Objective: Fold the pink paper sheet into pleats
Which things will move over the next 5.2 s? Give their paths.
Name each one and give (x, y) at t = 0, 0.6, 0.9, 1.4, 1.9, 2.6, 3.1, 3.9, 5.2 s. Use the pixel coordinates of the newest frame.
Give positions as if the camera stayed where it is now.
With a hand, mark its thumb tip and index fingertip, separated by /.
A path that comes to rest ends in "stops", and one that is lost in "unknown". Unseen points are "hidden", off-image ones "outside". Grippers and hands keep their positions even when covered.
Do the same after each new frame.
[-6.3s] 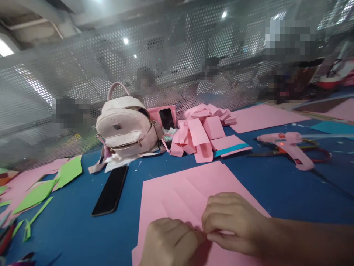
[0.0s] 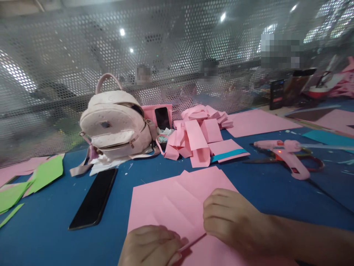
creased pink paper sheet: (185, 216) (187, 219) (186, 216) (190, 217) (190, 217) (190, 211) (204, 205) (194, 220) (185, 217)
left hand: (185, 252)/(188, 242) (189, 259)/(193, 246) (185, 257)/(189, 244) (180, 257)/(188, 248) (182, 261)/(189, 249) (176, 251)/(184, 241) (202, 222)/(207, 227) outside/(132, 258) (174, 253)/(175, 256)
right hand: (212, 224)/(217, 236) (208, 236)/(218, 247) (210, 221)/(208, 232) (208, 230)/(223, 225) (217, 224)/(223, 214) (217, 220)/(209, 223) (223, 226)/(217, 223) (223, 228)/(217, 227) (222, 233)/(221, 235)

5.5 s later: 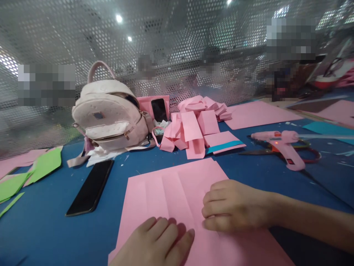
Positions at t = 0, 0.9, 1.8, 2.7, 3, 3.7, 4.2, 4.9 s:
left hand: (186, 247)/(192, 230) (183, 244)/(192, 226) (183, 241)/(193, 226) (185, 246)/(196, 228) (184, 244)/(196, 227) (182, 256)/(197, 232) (175, 262)/(201, 237) (177, 263)/(200, 235)
right hand: (206, 220)/(206, 223) (195, 220)/(197, 217) (193, 221)/(196, 217) (191, 219)/(202, 212) (193, 218)/(201, 215) (192, 218)/(200, 216) (193, 220)/(204, 221) (195, 224)/(207, 219)

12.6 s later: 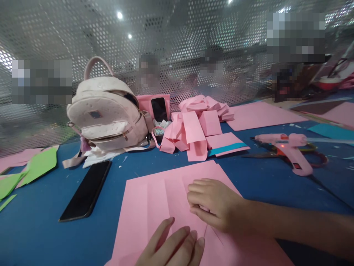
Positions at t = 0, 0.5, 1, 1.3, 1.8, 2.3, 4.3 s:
right hand: (190, 208)/(200, 213) (189, 206)/(196, 213) (190, 207)/(195, 214) (190, 207)/(195, 214) (190, 207)/(194, 214) (189, 207)/(195, 213) (227, 208)/(218, 213)

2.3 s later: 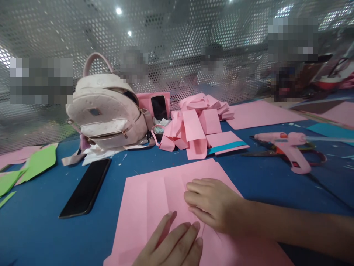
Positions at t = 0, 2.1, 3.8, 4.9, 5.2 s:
creased pink paper sheet: (173, 211) (177, 207) (176, 203) (179, 209) (178, 209)
left hand: (194, 253)/(197, 239) (189, 237)/(203, 231) (191, 232)/(205, 228) (187, 236)/(207, 234) (188, 237)/(206, 234)
right hand: (189, 205)/(195, 209) (226, 205)/(217, 210) (220, 235)/(192, 196) (231, 237)/(208, 222) (227, 251)/(203, 232)

